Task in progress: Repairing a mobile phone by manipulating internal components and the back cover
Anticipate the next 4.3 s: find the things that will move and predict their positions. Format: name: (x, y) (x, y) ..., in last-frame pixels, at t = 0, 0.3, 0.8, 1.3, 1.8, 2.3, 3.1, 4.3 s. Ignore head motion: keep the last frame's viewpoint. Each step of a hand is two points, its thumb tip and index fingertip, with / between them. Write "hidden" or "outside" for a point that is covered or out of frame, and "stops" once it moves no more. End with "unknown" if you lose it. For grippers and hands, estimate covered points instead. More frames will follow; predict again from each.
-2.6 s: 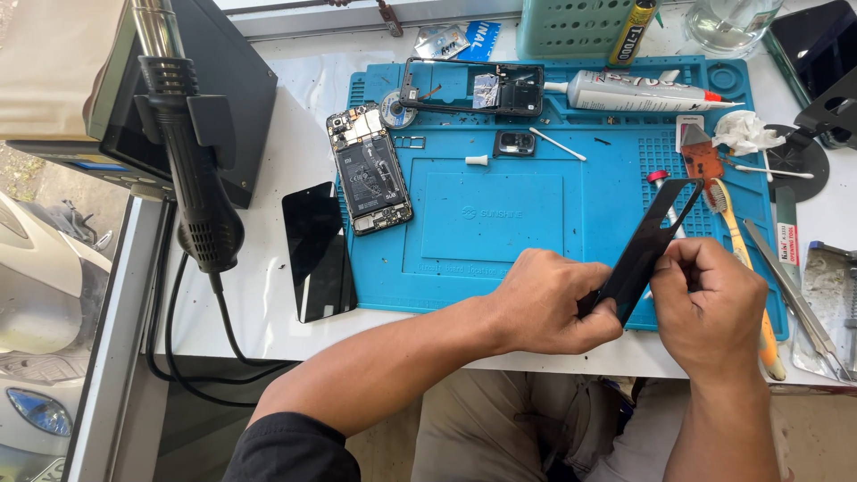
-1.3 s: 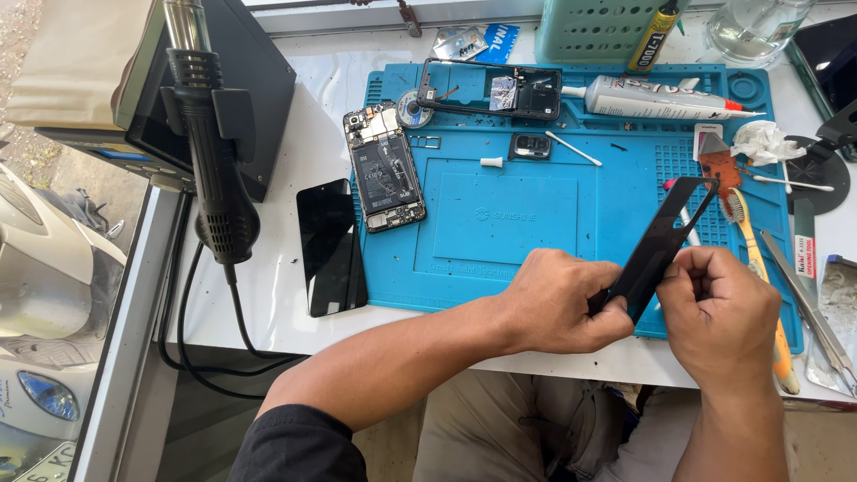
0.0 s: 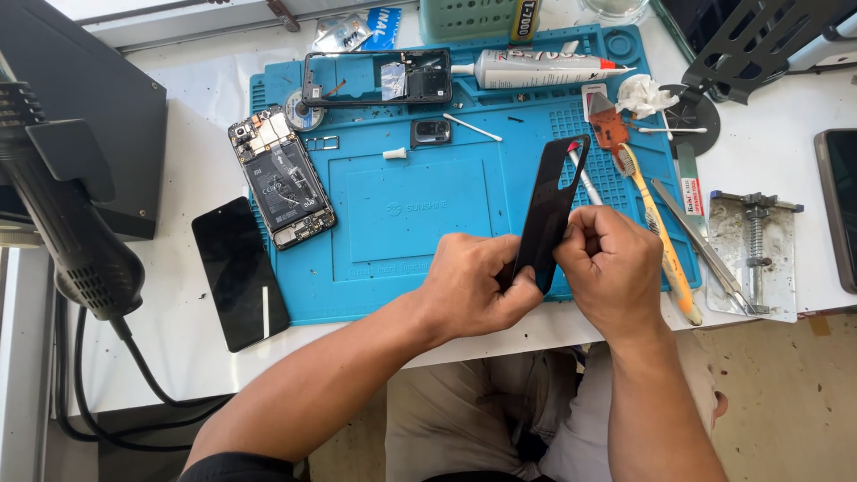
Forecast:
black phone back cover: (549, 214) (541, 212) (539, 209) (526, 204) (536, 213) (538, 212) (541, 215) (547, 222)
left hand: (530, 269)/(504, 284) (523, 257)/(500, 280) (520, 256)/(499, 278) (512, 244)/(501, 271) (522, 254)/(505, 280) (523, 253)/(505, 279) (521, 257)/(501, 282) (532, 266)/(509, 288)
right hand: (577, 224)/(569, 234) (586, 227)/(575, 236) (597, 229)/(589, 245) (612, 239)/(605, 243) (630, 228)/(629, 255) (568, 225)/(580, 227) (577, 214)/(562, 229) (577, 228)/(576, 239)

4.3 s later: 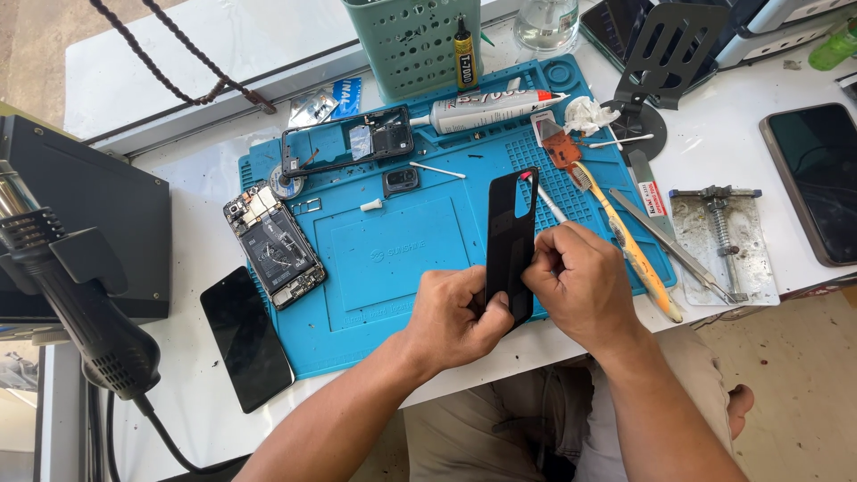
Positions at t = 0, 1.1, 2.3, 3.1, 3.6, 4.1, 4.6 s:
black phone back cover: (510, 248) (505, 244) (496, 242) (482, 230) (459, 213) (460, 216) (445, 213)
left hand: (500, 291)/(483, 315) (497, 287)/(480, 313) (495, 287)/(478, 310) (480, 270)/(471, 299) (458, 251)/(465, 274) (467, 262)/(473, 284) (462, 255)/(467, 281)

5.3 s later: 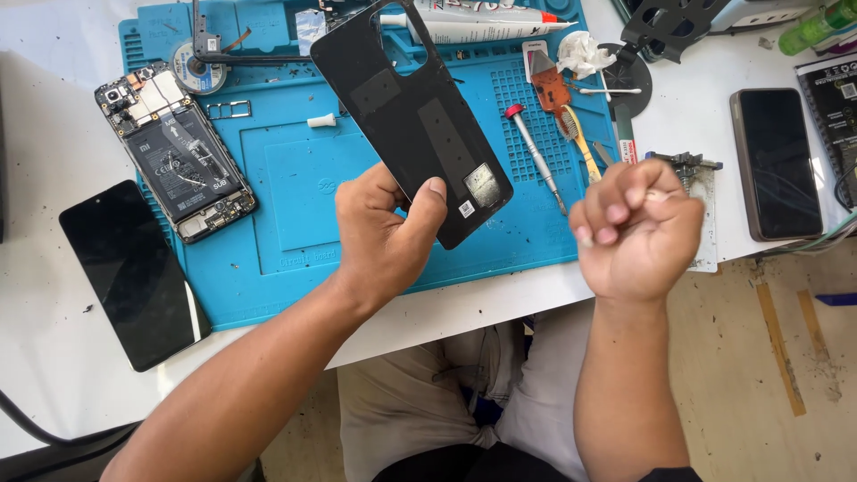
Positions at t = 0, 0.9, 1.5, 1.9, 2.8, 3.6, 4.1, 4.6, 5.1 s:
black phone back cover: (412, 123) (446, 155) (454, 189) (461, 220) (428, 154) (505, 214) (514, 222) (512, 221) (501, 203)
left hand: (428, 173)/(439, 199) (479, 218)/(469, 236) (511, 222)/(483, 256) (510, 237)/(476, 270) (466, 203)/(476, 214) (499, 268)/(477, 285) (501, 275)/(472, 286) (502, 279)/(468, 285) (489, 259)/(463, 277)
right hand: (644, 194)/(638, 207) (532, 206)/(527, 221) (539, 205)/(528, 221) (537, 205)/(526, 218) (564, 205)/(552, 229) (557, 197)/(552, 197) (553, 199)/(552, 206) (544, 206)/(544, 215) (552, 197)/(548, 205)

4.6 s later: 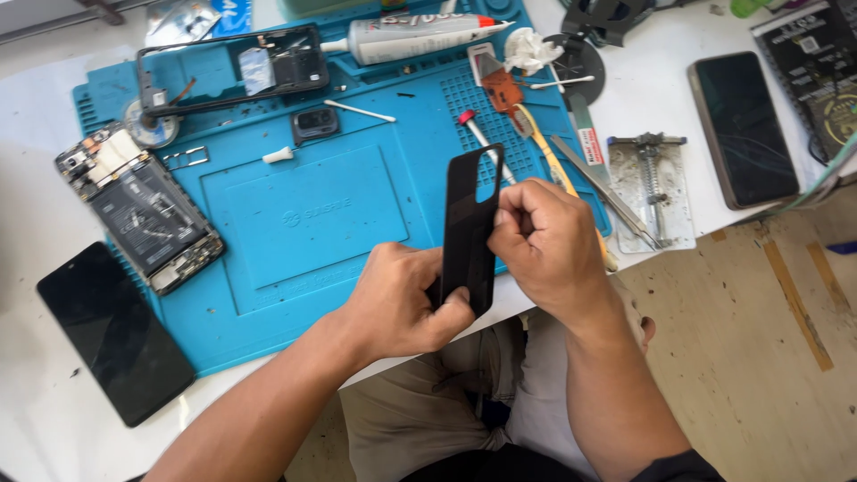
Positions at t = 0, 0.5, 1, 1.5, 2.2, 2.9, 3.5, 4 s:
black phone back cover: (470, 230) (456, 214) (464, 217) (459, 215) (467, 221) (461, 219) (466, 223) (443, 227)
left hand: (466, 291)/(433, 301) (451, 272)/(426, 294) (454, 274)/(430, 293) (453, 270)/(428, 289) (457, 277)/(435, 295) (458, 274)/(436, 291) (461, 280)/(434, 294) (438, 272)/(400, 292)
right hand: (501, 210)/(503, 219) (507, 200)/(505, 209) (498, 200)/(496, 216) (507, 202)/(495, 220) (505, 203)/(498, 215) (503, 197)/(492, 209) (498, 201)/(493, 209) (530, 214)/(526, 243)

